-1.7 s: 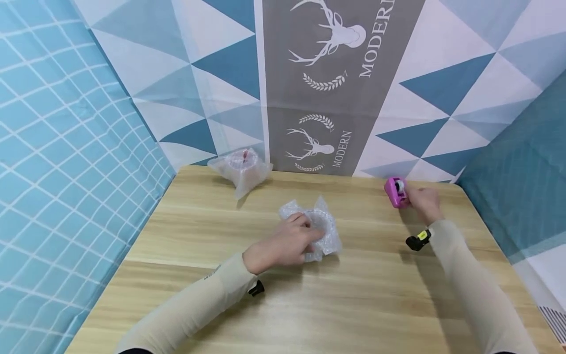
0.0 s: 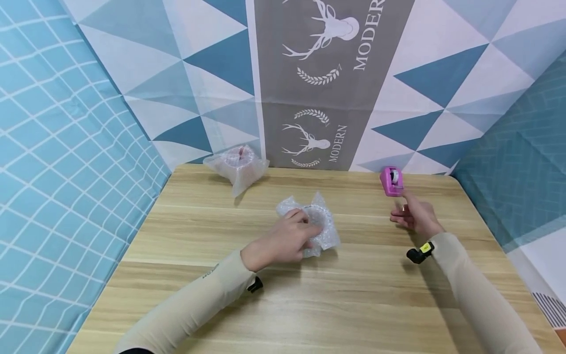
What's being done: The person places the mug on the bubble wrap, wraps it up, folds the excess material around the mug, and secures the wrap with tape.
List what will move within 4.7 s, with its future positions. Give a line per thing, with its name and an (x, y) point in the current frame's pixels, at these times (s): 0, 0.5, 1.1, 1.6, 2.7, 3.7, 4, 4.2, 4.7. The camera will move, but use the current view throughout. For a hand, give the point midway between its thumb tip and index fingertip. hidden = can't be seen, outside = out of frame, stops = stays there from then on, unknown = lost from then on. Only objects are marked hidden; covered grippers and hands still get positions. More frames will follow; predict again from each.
right hand: (398, 199) (395, 202) (360, 214) (339, 249) (317, 248) (320, 245) (328, 243) (326, 239) (322, 229)

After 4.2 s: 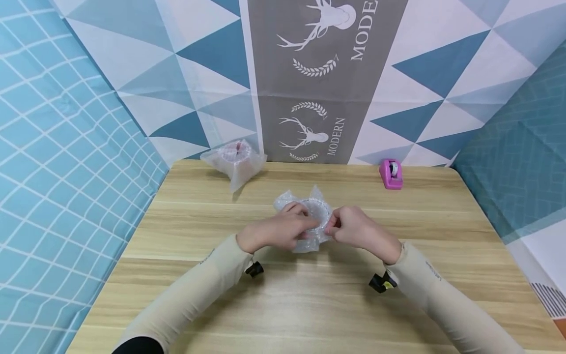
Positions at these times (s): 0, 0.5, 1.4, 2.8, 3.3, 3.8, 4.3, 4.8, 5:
bubble-wrapped white mug: (309, 217) (309, 217) (310, 218) (306, 220) (301, 217) (299, 217) stops
left hand: (306, 236) (305, 235) (298, 224) (293, 226) (304, 223) (303, 224) (302, 226) (308, 219) (311, 220)
right hand: (324, 234) (320, 224) (322, 214) (310, 216) (317, 210) (314, 213) (309, 222) (312, 219) (328, 203)

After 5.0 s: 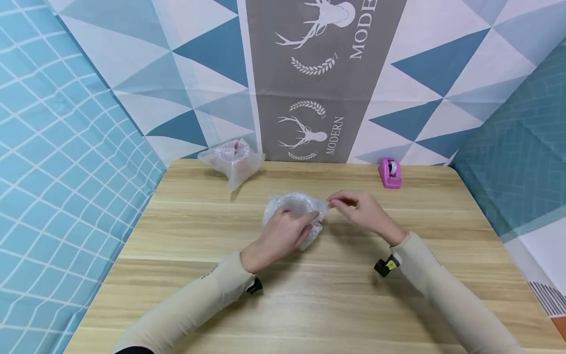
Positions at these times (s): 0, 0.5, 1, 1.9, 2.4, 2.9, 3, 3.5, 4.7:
right hand: (327, 203) (385, 177) (392, 180) (393, 175) (394, 170) (399, 175) (401, 175) (397, 182) (326, 209)

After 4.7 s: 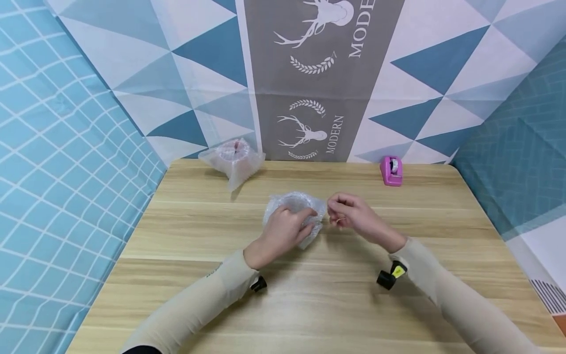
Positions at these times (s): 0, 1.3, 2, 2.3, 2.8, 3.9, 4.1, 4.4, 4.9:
right hand: (326, 208) (315, 225) (313, 236) (309, 237) (308, 238) (303, 233) stops

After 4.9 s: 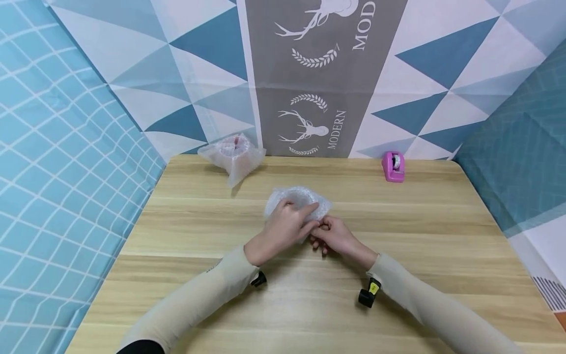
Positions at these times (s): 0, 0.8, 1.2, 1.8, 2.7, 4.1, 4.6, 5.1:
bubble-wrapped white mug: (296, 210) (296, 213) (297, 214) (296, 219) (294, 218) (274, 181) (274, 168) (278, 159)
left hand: (315, 215) (273, 207) (268, 216) (262, 230) (267, 219) (253, 182) (252, 171) (264, 177)
right hand: (305, 231) (322, 222) (313, 232) (320, 229) (307, 237) (281, 197) (280, 183) (284, 170)

